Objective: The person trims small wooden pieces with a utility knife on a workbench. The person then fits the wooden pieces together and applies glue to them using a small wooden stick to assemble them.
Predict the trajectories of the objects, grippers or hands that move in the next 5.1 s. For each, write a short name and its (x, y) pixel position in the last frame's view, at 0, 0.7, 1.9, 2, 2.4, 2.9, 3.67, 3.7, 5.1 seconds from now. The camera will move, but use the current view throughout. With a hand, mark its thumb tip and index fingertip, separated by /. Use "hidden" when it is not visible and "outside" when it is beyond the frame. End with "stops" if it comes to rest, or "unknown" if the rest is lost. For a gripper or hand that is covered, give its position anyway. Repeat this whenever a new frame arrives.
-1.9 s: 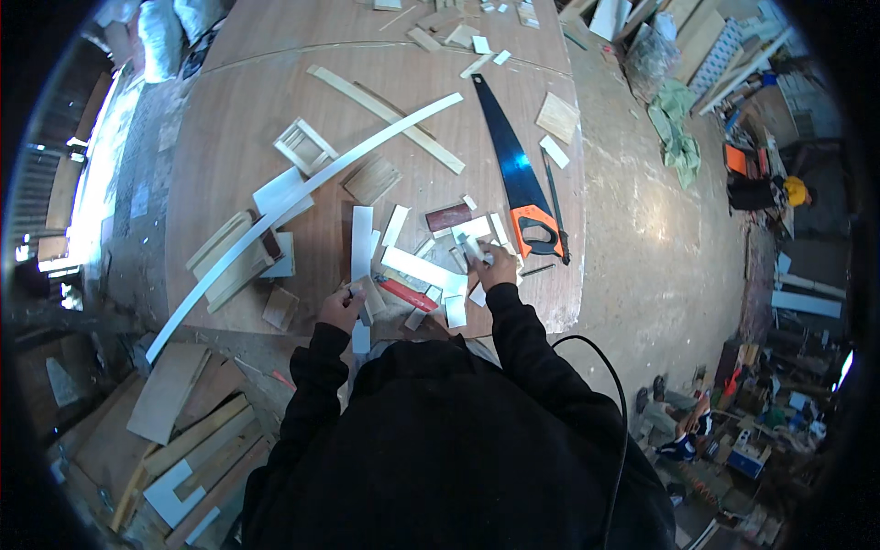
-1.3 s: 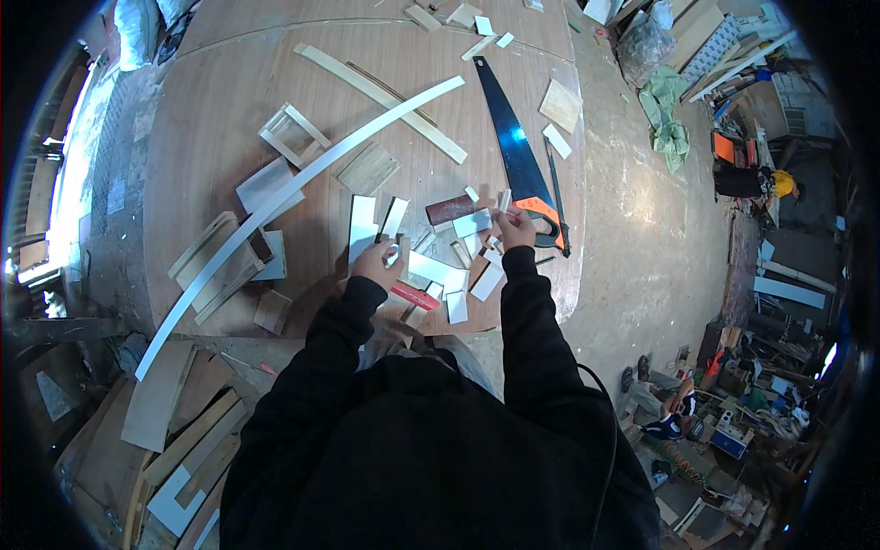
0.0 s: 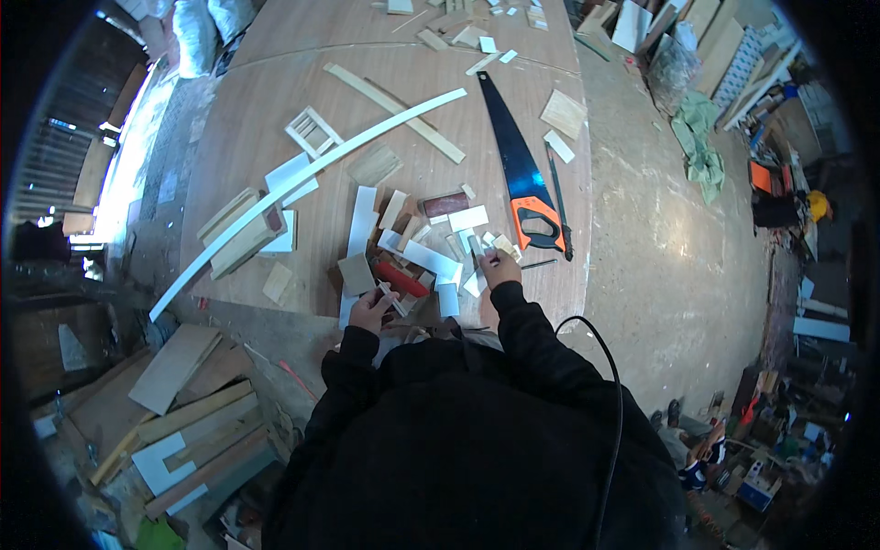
short narrow wooden strip: (393, 300) (385, 309) (391, 285) hidden hidden hidden hidden hidden (434, 241)
small brown wooden piece: hidden hidden hidden hidden hidden hidden (491, 211) (493, 210) (456, 224)
medium white wooden slat: (419, 254) (419, 254) (419, 254) (419, 254) (429, 261) hidden hidden hidden (390, 270)
small pale wooden offcut: (477, 247) (465, 227) (496, 230) hidden hidden hidden hidden hidden hidden
left hand: (387, 295)/(389, 288) (377, 306)/(379, 304) (397, 277)/(393, 273) (404, 266)/(400, 259) (419, 248)/(413, 238) (434, 272)/(427, 265) (423, 252)/(420, 243) (422, 252)/(421, 244) (426, 230)/(431, 221)
right hand: (479, 259)/(487, 258) (473, 235)/(479, 232) (489, 234)/(490, 222) (501, 219)/(506, 209) (474, 231)/(476, 216) (470, 232)/(473, 224) (481, 210)/(488, 200) (484, 209)/(492, 199) (464, 219)/(460, 215)

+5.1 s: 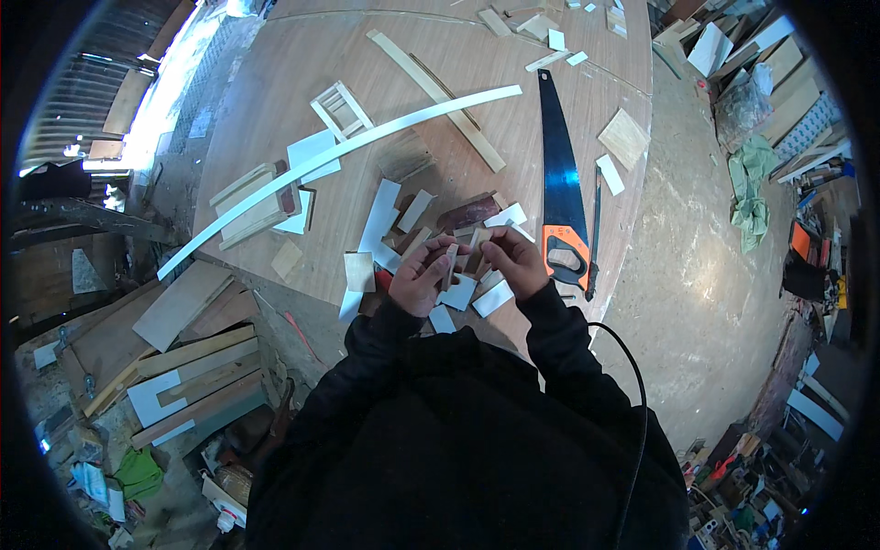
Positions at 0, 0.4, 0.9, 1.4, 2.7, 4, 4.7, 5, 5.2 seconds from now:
short narrow wooden strip: (448, 267) (437, 271) (387, 304) (401, 305) (348, 312) (453, 275) (365, 294) (369, 308) (365, 312)
small brown wooden piece: (477, 250) (454, 275) (501, 243) hidden hidden hidden hidden hidden hidden
small pale wooden offcut: hidden hidden hidden hidden hidden (532, 322) (533, 261) (527, 252) (528, 239)
left hand: (442, 254)/(451, 243) (427, 260)/(430, 244) (372, 285)/(378, 283) (386, 286)/(388, 282) (336, 296)/(341, 293) (468, 283)/(472, 277) (358, 287)/(368, 288) (352, 316)/(360, 313) (355, 314)/(363, 311)
right hand: (487, 248)/(484, 240) (463, 273)/(464, 259) (498, 240)/(493, 238) (429, 241)/(428, 233) (405, 234)/(404, 220) (528, 335)/(528, 333) (521, 279)/(534, 261) (533, 260)/(541, 247) (525, 254)/(536, 232)

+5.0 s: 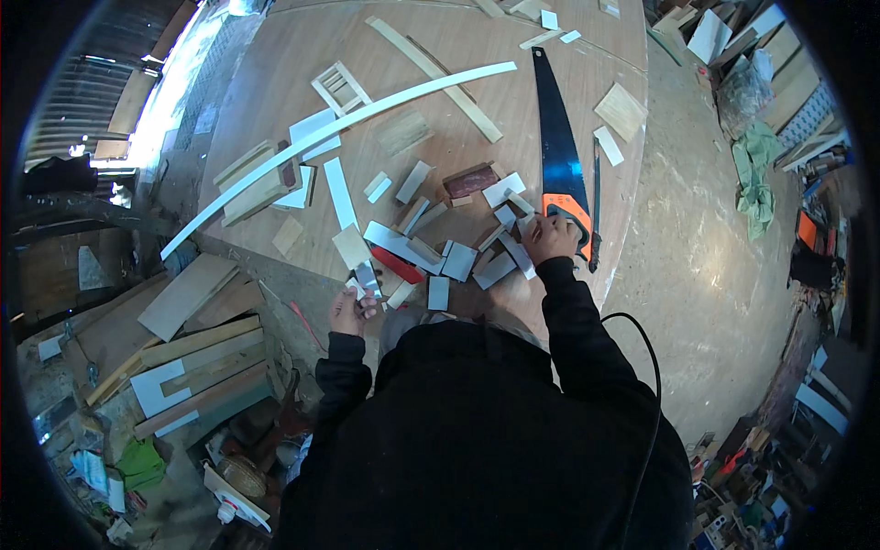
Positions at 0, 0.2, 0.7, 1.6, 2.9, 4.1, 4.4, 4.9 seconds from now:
small square wooden box assembly: (351, 247) (351, 247) (351, 247) (351, 247) (337, 233) (252, 310) (248, 315) (289, 304)
short narrow wooden strip: (367, 282) (363, 285) (373, 283) (392, 284) (446, 240) (262, 293) (257, 308) (308, 285)
left hand: (350, 289)/(359, 288) (353, 287)/(361, 285) (371, 286)/(377, 282) (387, 298)/(387, 280) (348, 231)/(334, 231) (276, 301)/(281, 277) (278, 308)/(277, 285) (312, 286)/(307, 276)
right hand: (532, 230)/(540, 217) (524, 224)/(534, 201) (448, 245)/(450, 239) (412, 291)/(414, 280) (441, 251)/(444, 234) (275, 297)/(260, 288) (271, 307)/(255, 303) (310, 288)/(312, 279)

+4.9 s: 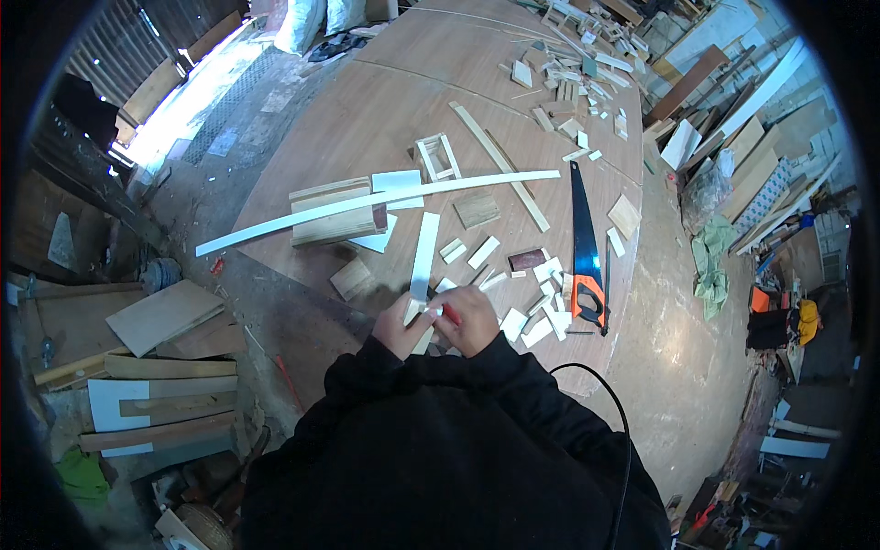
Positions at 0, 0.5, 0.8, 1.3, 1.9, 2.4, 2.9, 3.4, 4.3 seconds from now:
small square wooden box assembly: (418, 324) (428, 325) (439, 325) (432, 342) (459, 334) (491, 326) (526, 317) (526, 317) hidden
short narrow wooden strip: (433, 311) (442, 315) (453, 314) (449, 330) hidden hidden hidden hidden hidden
left hand: (433, 314)/(422, 306) (442, 315)/(436, 314) (452, 315)/(444, 313) (443, 328)/(441, 329) (465, 317)/(453, 314) (485, 279)/(475, 280) (604, 414)/(603, 415) (734, 350)/(730, 350) (741, 247)/(739, 248)
right hand: (435, 314)/(440, 306) (447, 322)/(451, 311) (456, 320)/(461, 310) (451, 334)/(457, 326) (518, 383)/(524, 371) (564, 453)/(566, 447) (613, 442)/(611, 440) (720, 387)/(717, 385) (749, 243)/(745, 244)

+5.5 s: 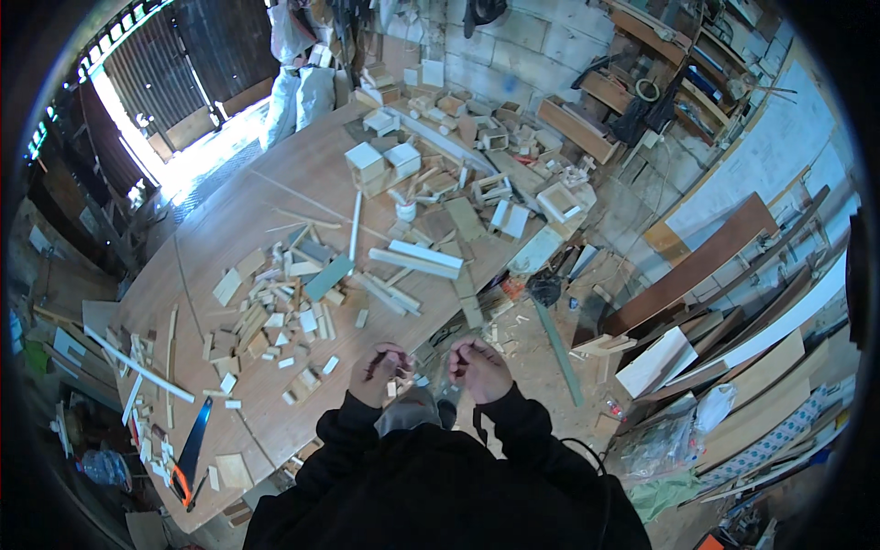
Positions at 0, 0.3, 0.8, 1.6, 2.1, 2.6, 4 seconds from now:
clear plastic glue cup: (406, 210) (406, 210) (412, 208) (412, 223) (501, 308) (514, 434) outside
left hand: (392, 356)/(401, 354) (410, 291)/(410, 289) (420, 232)/(399, 222) (423, 256)/(414, 243) (494, 345)/(488, 303) (466, 441)/(455, 420) outside
right hand: (467, 349)/(458, 349) (490, 316)/(484, 318) (508, 259)/(503, 261) (464, 284)/(465, 263) (487, 340)/(483, 307) (495, 452)/(497, 410) outside

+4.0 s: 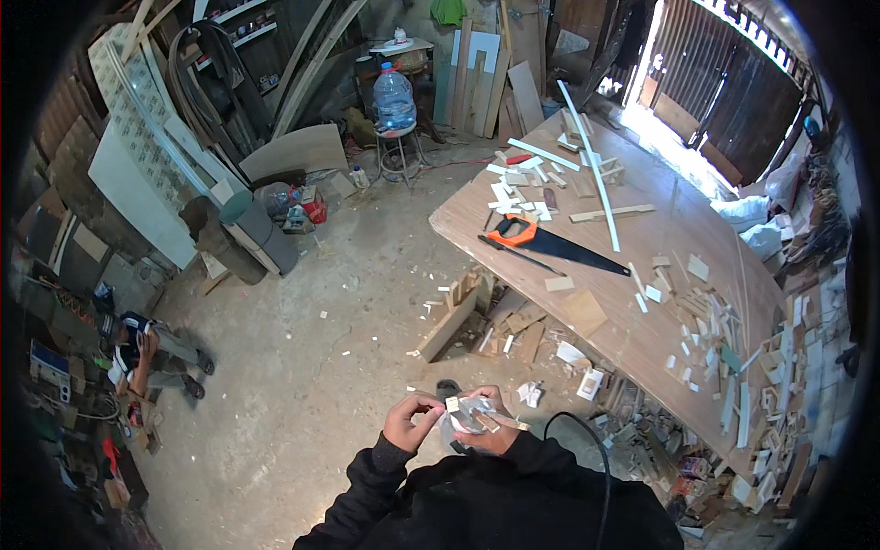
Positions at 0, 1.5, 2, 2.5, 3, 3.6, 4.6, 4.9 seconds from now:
clear plastic glue cup: (467, 417) (371, 138) (375, 99) (442, 87) (522, 102) (544, 116) (546, 122) (544, 123)
thin wooden glue stick: hidden hidden hidden hidden (520, 131) (547, 113) (549, 125) (546, 134)
left hand: (438, 411)/(437, 405) (362, 171)/(381, 162) (375, 135)/(381, 126) (438, 113)/(444, 110) (513, 129)/(524, 119) (530, 142)/(545, 137) (531, 150)/(548, 143) (533, 148)/(544, 147)
right hand: (456, 436)/(472, 398) (358, 169)/(378, 167) (367, 132)/(385, 122) (441, 122)/(460, 120) (518, 103)/(535, 101) (541, 115)/(547, 111) (549, 125)/(549, 127) (548, 135)/(548, 139)

